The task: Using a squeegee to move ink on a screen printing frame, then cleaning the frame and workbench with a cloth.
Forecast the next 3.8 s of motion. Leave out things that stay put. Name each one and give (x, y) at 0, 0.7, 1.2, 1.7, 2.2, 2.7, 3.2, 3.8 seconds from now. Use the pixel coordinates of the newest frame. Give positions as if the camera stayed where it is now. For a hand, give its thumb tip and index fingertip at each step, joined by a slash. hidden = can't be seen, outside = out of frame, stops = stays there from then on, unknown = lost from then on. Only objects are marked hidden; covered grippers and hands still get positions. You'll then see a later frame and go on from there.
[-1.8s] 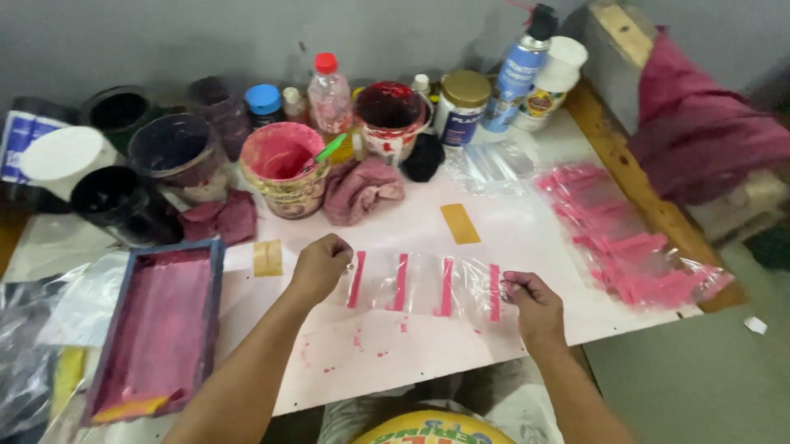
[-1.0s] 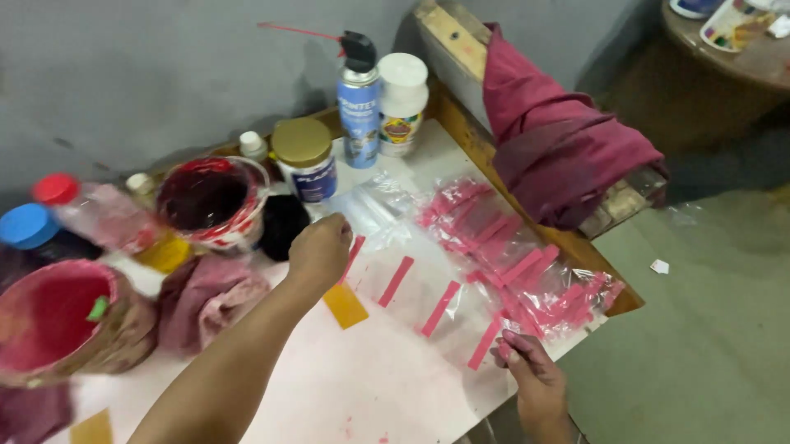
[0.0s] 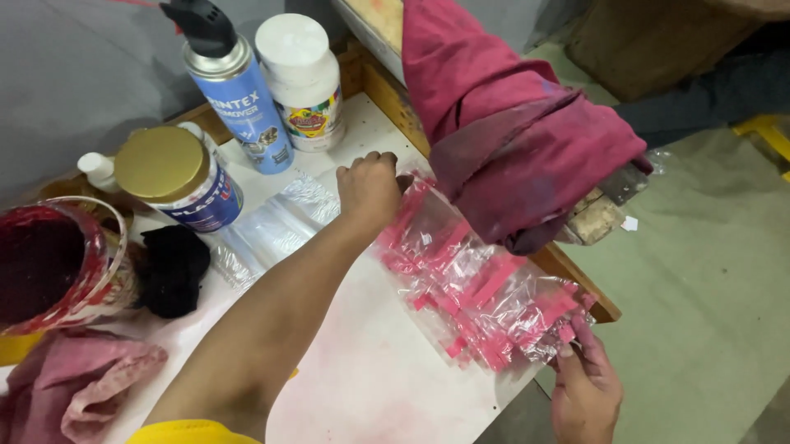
clear plastic strip with pink stripes: (475, 261) (449, 274) stops
left hand: (410, 179)/(389, 175) (317, 322)/(304, 302) outside outside outside outside outside outside
right hand: (561, 344)/(577, 318) (581, 366)/(620, 339) (467, 397)/(483, 367) outside (376, 417)/(373, 404) outside outside outside

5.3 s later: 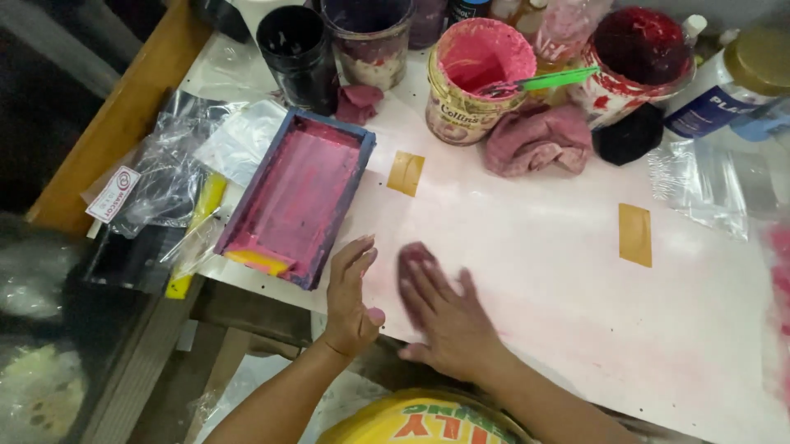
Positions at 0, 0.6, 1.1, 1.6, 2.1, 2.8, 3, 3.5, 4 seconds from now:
small maroon cloth: (420, 281) (690, 379) (451, 289) (571, 348) (454, 304) (430, 260) (518, 284) (528, 300) (585, 311)
left hand: (376, 315)/(376, 252) (375, 310)/(378, 253) (384, 298)/(382, 249) (394, 296)/(388, 252) (458, 323)/(456, 285) (466, 308)/(425, 238) (545, 351)/(521, 261) (412, 316)/(406, 282) (397, 306)/(388, 271)
right hand: (395, 354)/(402, 280) (643, 417)/(677, 374) (412, 353)/(421, 285) (509, 407)/(534, 341) (529, 332)/(534, 306) (558, 358)/(556, 339) (578, 350)/(577, 332) (497, 326)/(496, 300) (558, 341)/(571, 305)

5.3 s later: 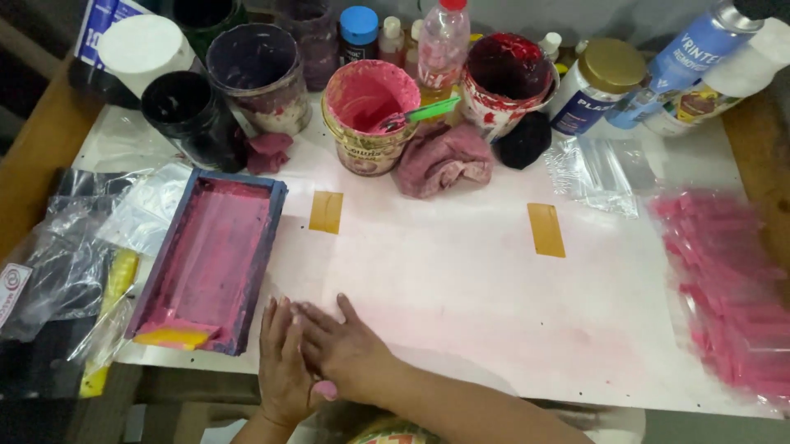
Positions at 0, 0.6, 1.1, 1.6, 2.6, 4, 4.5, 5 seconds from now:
small maroon cloth: (311, 335) (572, 307) (344, 352) (522, 326) (319, 291) (422, 349) (330, 317) (355, 211)
left hand: (330, 397)/(296, 320) (348, 376)/(315, 308) (324, 402)/(295, 322) (338, 385)/(308, 312) (386, 324)/(332, 275) (340, 380)/(307, 314) (328, 386)/(301, 311) (354, 352)/(315, 303)
right hand: (307, 373)/(287, 333) (557, 327)/(558, 296) (353, 385)/(327, 360) (510, 355)/(508, 311) (496, 360)/(492, 364) (432, 406)/(417, 357) (336, 355)/(327, 324) (351, 211)/(348, 213)

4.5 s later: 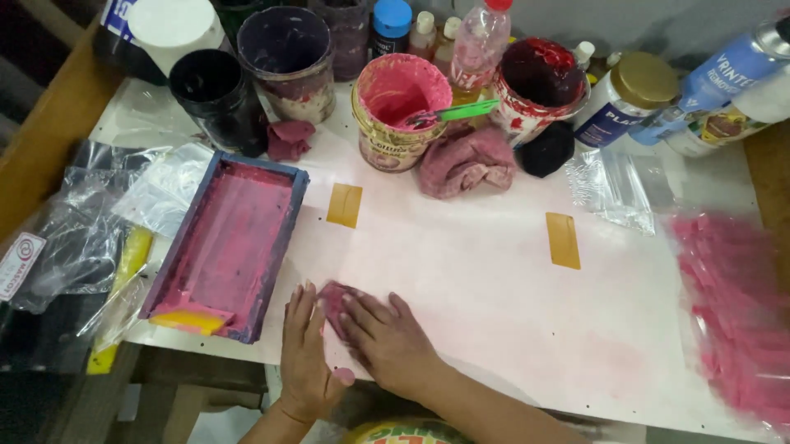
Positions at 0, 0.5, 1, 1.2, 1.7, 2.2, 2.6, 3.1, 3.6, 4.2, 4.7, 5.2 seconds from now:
small maroon cloth: (342, 308) (374, 202) (329, 141) stops
black cloth: (546, 149) (546, 149) (546, 149) (543, 151) (580, 233) (538, 318) (378, 320) (467, 341) (354, 332) (464, 329) (439, 350) (312, 330)
left hand: (347, 378)/(322, 301) (370, 345)/(333, 293) (369, 344)/(336, 295) (371, 344)/(333, 293) (368, 346)/(328, 293) (361, 347)/(325, 294) (354, 366)/(330, 306) (483, 376)/(465, 306) (363, 335)/(340, 340) (452, 320)/(462, 315) (405, 330)/(396, 333) (362, 374)/(301, 323)
right hand: (349, 347)/(341, 316) (376, 204)/(373, 206) (447, 210)/(449, 212) (546, 160)/(569, 128) (601, 246)/(612, 229) (521, 338)/(535, 297) (370, 353)/(368, 301) (454, 346)/(462, 295) (545, 351)/(533, 346) (464, 356)/(470, 302) (463, 345)/(456, 314) (510, 381)/(501, 347)

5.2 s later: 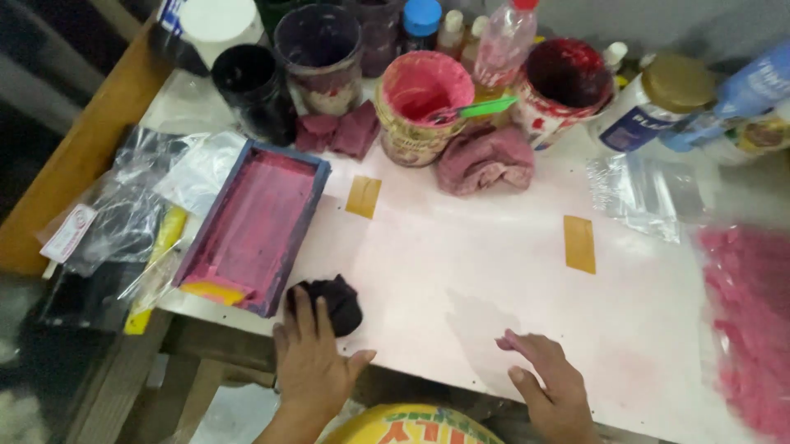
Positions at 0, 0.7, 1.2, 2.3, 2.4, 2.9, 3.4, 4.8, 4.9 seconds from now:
black cloth: (327, 306) (521, 322) (640, 316) (567, 348) (476, 357) (393, 289) (451, 291) (405, 301) (411, 322)
left hand: (372, 352)/(318, 299) (502, 343)/(508, 296) (383, 335)/(359, 290) (369, 332)/(342, 268) (369, 333)/(344, 269) (368, 343)/(339, 276) (353, 359)/(338, 288) (378, 380)/(376, 307) (384, 374)/(381, 297)
right hand: (515, 369)/(508, 335) (531, 340)/(541, 301) (623, 339)/(649, 318) (567, 384)/(574, 347) (485, 394)/(465, 351) (402, 304)/(392, 271) (444, 313)/(429, 292) (369, 357)/(369, 298) (371, 366)/(364, 321)

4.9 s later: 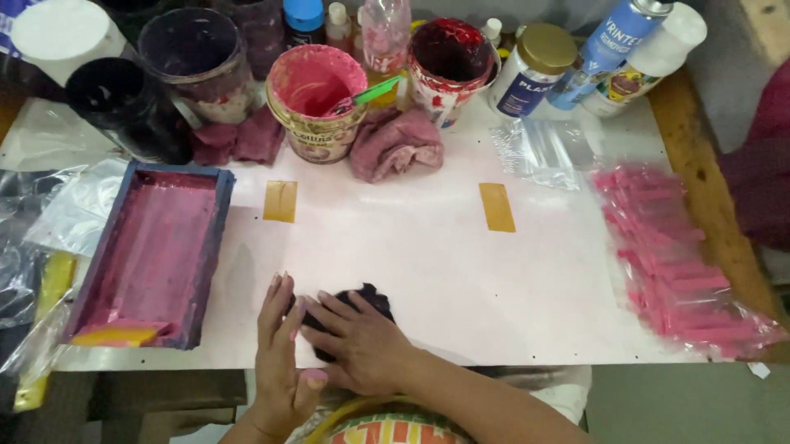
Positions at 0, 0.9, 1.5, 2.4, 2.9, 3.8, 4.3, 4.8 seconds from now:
black cloth: (349, 318) (567, 276) (467, 194) (426, 218) (549, 296) (402, 285) (375, 298) (337, 294)
left hand: (315, 376)/(300, 300) (302, 335)/(277, 281) (308, 334)/(280, 279) (311, 329)/(279, 277) (335, 321)/(299, 276) (388, 279)/(380, 283) (339, 305)/(337, 299) (312, 316)/(291, 284)
right hand: (313, 372)/(302, 329) (525, 285)/(558, 256) (427, 202)/(451, 174) (379, 250)/(405, 203) (503, 316)/(533, 278) (417, 284)/(410, 278) (418, 290)/(409, 278) (356, 351)/(343, 315)

